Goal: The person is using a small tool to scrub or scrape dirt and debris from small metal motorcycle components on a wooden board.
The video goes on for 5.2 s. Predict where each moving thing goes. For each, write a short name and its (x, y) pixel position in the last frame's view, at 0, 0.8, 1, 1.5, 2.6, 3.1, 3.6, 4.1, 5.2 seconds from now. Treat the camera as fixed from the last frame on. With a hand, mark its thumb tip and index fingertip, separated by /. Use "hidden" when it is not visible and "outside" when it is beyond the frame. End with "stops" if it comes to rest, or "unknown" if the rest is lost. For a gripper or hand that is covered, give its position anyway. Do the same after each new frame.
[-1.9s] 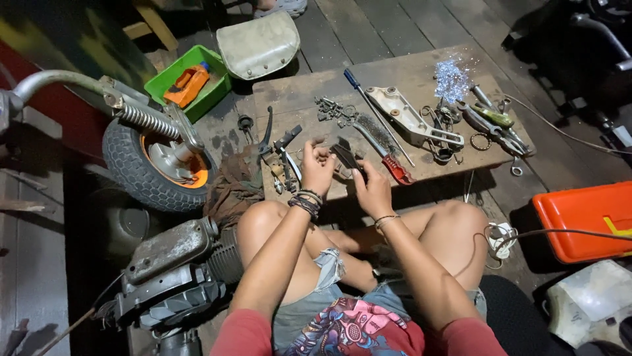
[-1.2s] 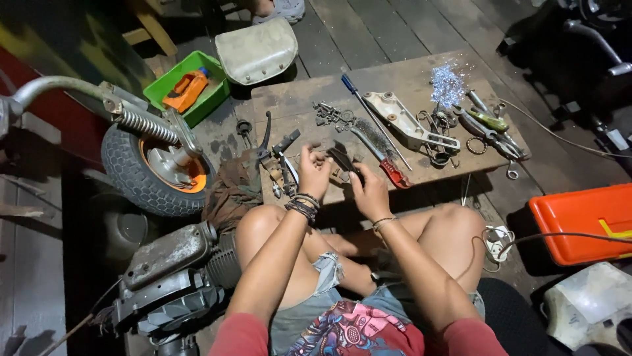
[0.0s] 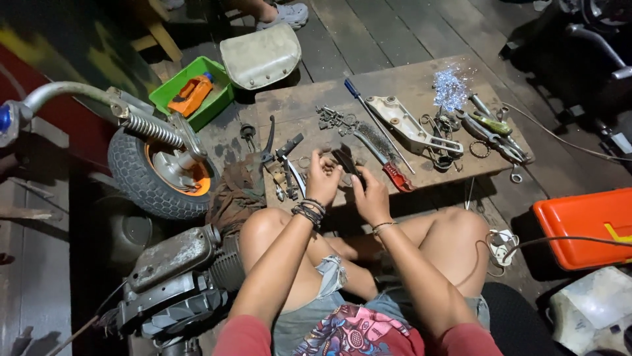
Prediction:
black flat tapered scraper: (347, 162) (348, 164) (347, 161) (351, 160) (349, 164) (349, 162) (345, 160) (343, 157) (384, 147)
small metal bolt: (334, 163) (333, 164) (338, 167) (338, 166) (335, 165) (336, 167) (333, 162) (332, 160) (300, 144)
left hand: (339, 168)/(326, 151) (338, 167)/(325, 149) (343, 171)/(331, 151) (343, 169)/(338, 161) (337, 165)/(334, 161) (339, 169)/(337, 166) (335, 164)/(332, 160) (335, 161)/(331, 158) (299, 148)/(296, 147)
right hand: (355, 178)/(354, 171) (355, 181)/(354, 175) (354, 179)/(353, 172) (356, 179)/(353, 172) (357, 182)/(353, 176) (354, 181)/(353, 175) (354, 181)/(352, 172) (353, 178)/(350, 169) (389, 170)/(395, 157)

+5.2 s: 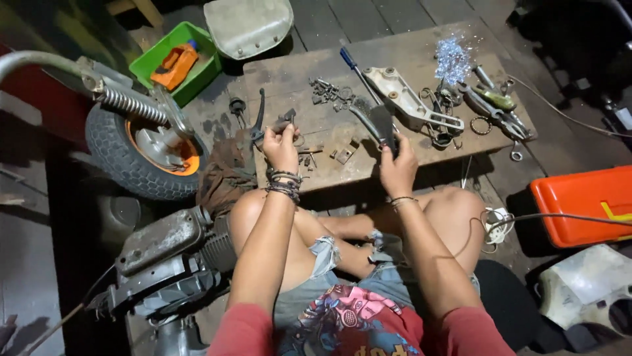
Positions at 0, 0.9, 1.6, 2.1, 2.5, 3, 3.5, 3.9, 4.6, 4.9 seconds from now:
black flat tapered scraper: (383, 129) (333, 149) stops
small metal bolt: (290, 121) (306, 127) (262, 120) (256, 122) (260, 120) (233, 125) (286, 130) (341, 143) (321, 134) (319, 132)
thin metal pick tool: hidden hidden hidden hidden hidden hidden (422, 129) (441, 134) (392, 129) (393, 125)
left hand: (290, 125)/(286, 124) (303, 131)/(300, 129) (261, 121)/(257, 122) (252, 123)/(250, 124) (257, 123)/(255, 124) (229, 126)/(226, 129) (291, 129)/(286, 128) (338, 150)/(336, 143) (321, 137)/(318, 135) (318, 136)/(317, 133)
right hand: (385, 149)/(391, 135) (368, 152)/(370, 145) (369, 146)/(369, 142) (305, 166)/(311, 158) (301, 166)/(307, 160) (323, 163)/(325, 156) (422, 134)/(423, 128) (439, 137)/(440, 132) (383, 135)/(392, 134) (382, 123)/(385, 122)

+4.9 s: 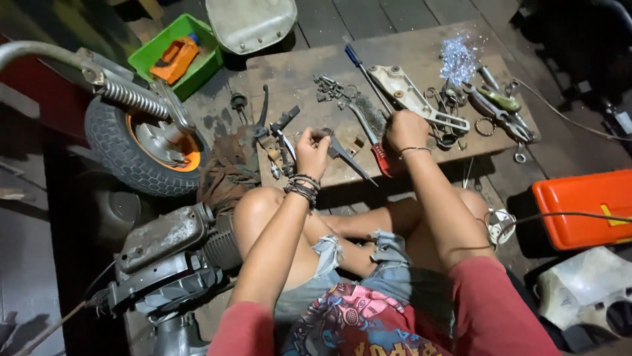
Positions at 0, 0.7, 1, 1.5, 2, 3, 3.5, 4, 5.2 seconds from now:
small metal bolt: (328, 134) (333, 133) (349, 141) (357, 154) (359, 158) (361, 163) (360, 162) (360, 161) (355, 155)
thin metal pick tool: (404, 129) (404, 120) (399, 144) (387, 149) (395, 152) (389, 154) (402, 154) (391, 149) (386, 146)
left hand: (327, 139)/(325, 136) (331, 140)/(326, 136) (346, 146)/(341, 140) (354, 160)/(350, 152) (355, 163)/(352, 155) (356, 168)/(355, 163) (355, 166)/(355, 159) (353, 165)/(353, 159) (350, 160)/(349, 153)
right hand: (392, 125)/(394, 125) (403, 129)/(407, 124) (388, 144)/(393, 139) (382, 149)/(386, 145) (393, 149)/(396, 147) (386, 155)/(388, 152) (404, 152)/(404, 151) (391, 147)/(392, 146) (387, 143)/(388, 142)

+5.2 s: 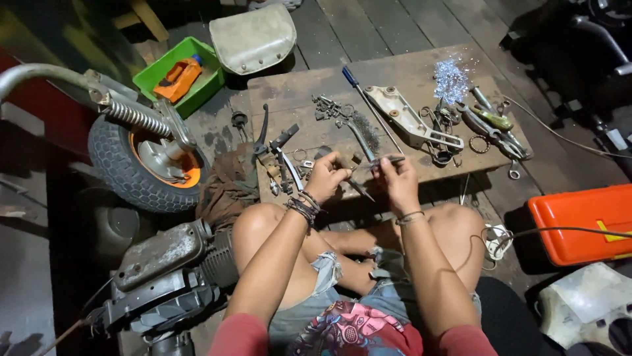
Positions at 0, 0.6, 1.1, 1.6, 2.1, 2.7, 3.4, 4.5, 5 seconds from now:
thin metal pick tool: (383, 161) (385, 162) (387, 160) (387, 165) (394, 162) (380, 167) (370, 170) (385, 164) (395, 162)
left hand: (349, 174)/(348, 168) (349, 174)/(347, 169) (347, 171)/(347, 167) (352, 176)/(352, 171) (352, 180)/(352, 176) (354, 177)/(353, 171) (356, 169)/(359, 174) (352, 169)/(352, 179) (350, 169)/(347, 181)
right hand: (384, 158)/(385, 157) (383, 163)/(382, 161) (390, 157)/(390, 156) (387, 163)/(388, 161) (397, 159)/(397, 158) (380, 167)/(377, 166) (368, 171)/(365, 166) (395, 156)/(392, 160) (401, 158)/(396, 161)

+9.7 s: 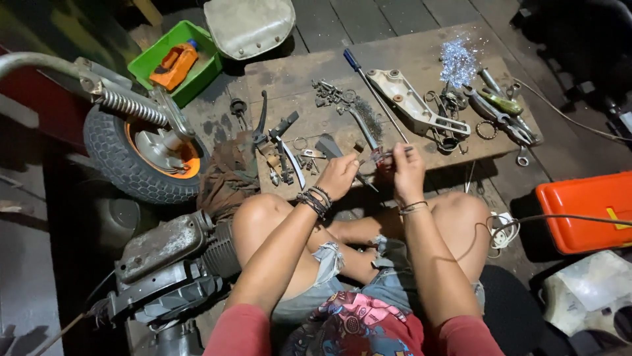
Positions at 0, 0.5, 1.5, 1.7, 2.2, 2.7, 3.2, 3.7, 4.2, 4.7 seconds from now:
small metal bolt: (359, 161) (359, 161) (358, 159) (356, 158) (357, 162) (307, 140) hidden hidden hidden hidden
thin metal pick tool: (391, 152) (392, 156) (390, 151) (405, 146) (387, 150) (397, 142) (392, 147) (388, 146) (361, 131) (365, 126)
left hand: (354, 162)/(350, 175) (354, 161)/(350, 174) (353, 159)/(349, 172) (351, 158)/(347, 170) (353, 162)/(350, 175) (314, 143)/(306, 144) (321, 159)/(313, 158) (328, 142)/(315, 137) (330, 99)/(325, 90) (320, 97)/(318, 88)
right hand: (399, 143)/(396, 149) (399, 146)/(397, 150) (398, 141)/(395, 147) (413, 138)/(409, 144) (392, 140)/(390, 148) (410, 136)/(402, 137) (399, 142)/(391, 140) (388, 140)/(383, 134) (359, 133)/(355, 123) (369, 126)/(365, 119)

